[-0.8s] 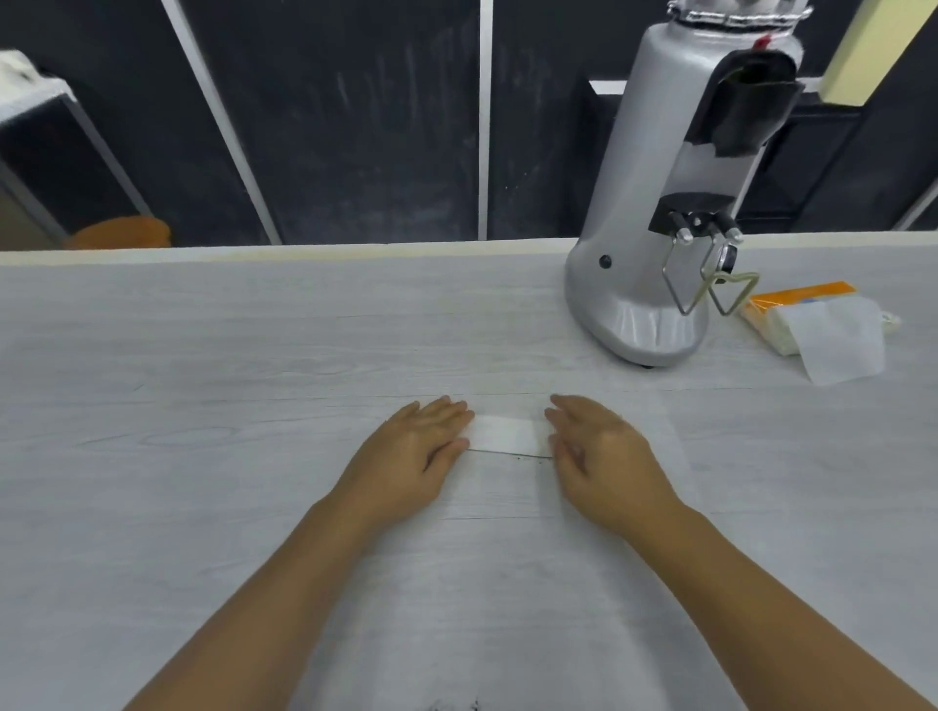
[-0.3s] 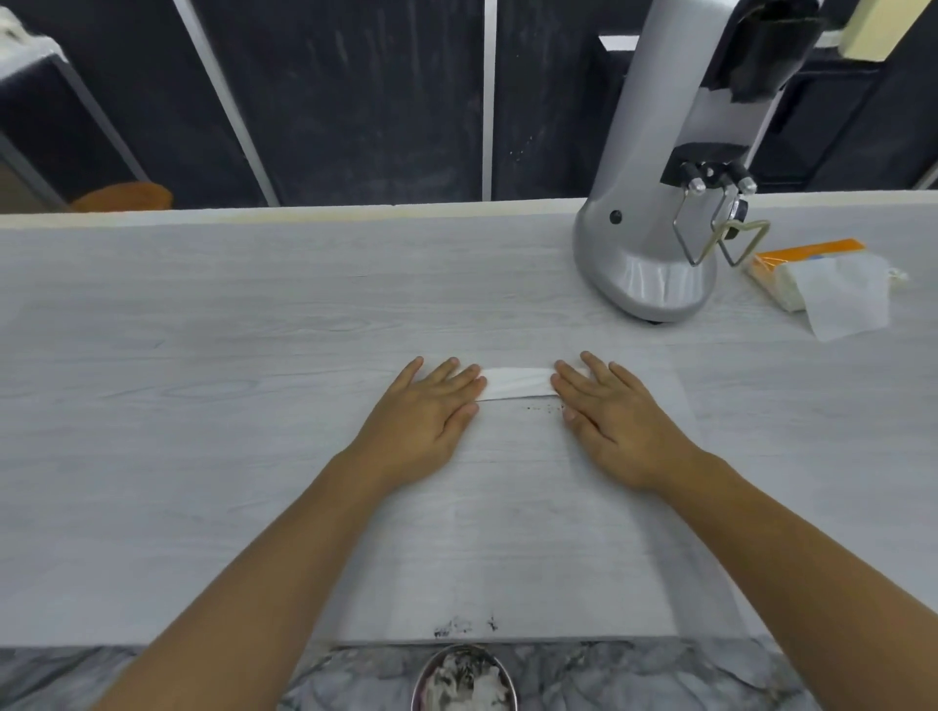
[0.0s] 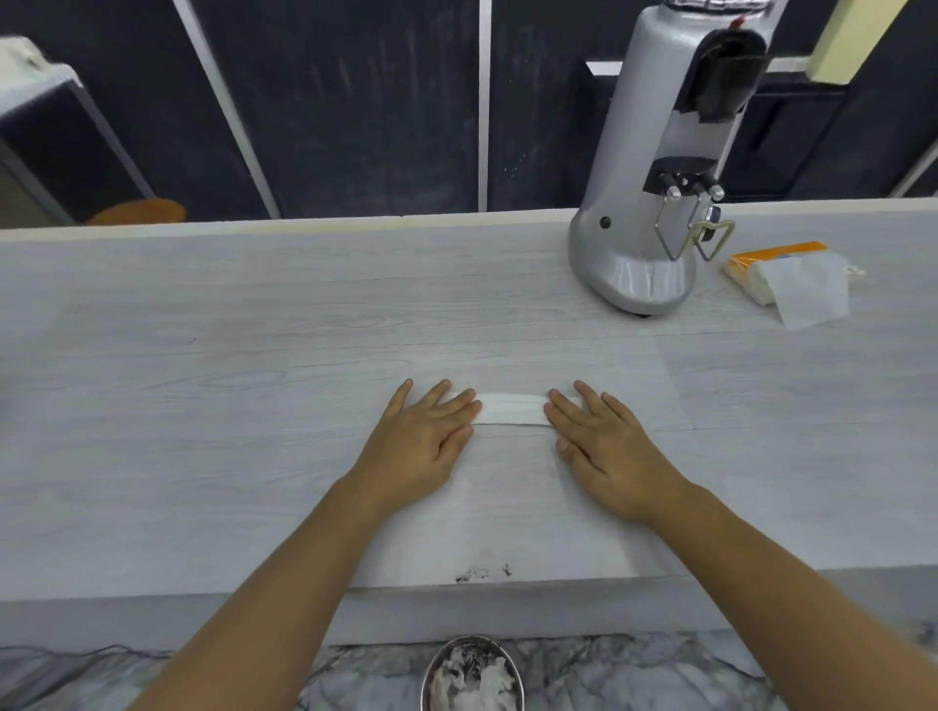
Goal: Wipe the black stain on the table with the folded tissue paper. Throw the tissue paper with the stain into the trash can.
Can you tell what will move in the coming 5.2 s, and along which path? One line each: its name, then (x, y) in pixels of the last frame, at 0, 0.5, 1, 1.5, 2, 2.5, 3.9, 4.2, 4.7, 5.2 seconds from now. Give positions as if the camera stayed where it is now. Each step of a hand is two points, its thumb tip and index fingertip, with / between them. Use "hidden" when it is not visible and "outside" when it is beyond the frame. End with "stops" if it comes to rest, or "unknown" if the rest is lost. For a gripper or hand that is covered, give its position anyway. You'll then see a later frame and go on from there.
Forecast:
folded white tissue paper: (513, 409) (472, 528) (458, 567) (455, 576) (554, 373) (658, 340) (453, 524) (448, 552) (463, 654) outside
left hand: (466, 426)/(479, 400) (407, 560)/(432, 512) (393, 603)/(412, 559) (381, 590)/(407, 573) (493, 373)/(508, 364) (607, 336)/(619, 332) (426, 587)/(418, 517) (399, 599)/(409, 569) (378, 684)/(407, 675) outside
right hand: (564, 435)/(546, 401) (538, 570)/(518, 513) (559, 618)/(511, 559) (558, 605)/(510, 570) (641, 403)/(600, 369) (730, 372)/(697, 346) (512, 601)/(500, 528) (536, 622)/(493, 574) (564, 662)/(517, 627) outside/(516, 708)

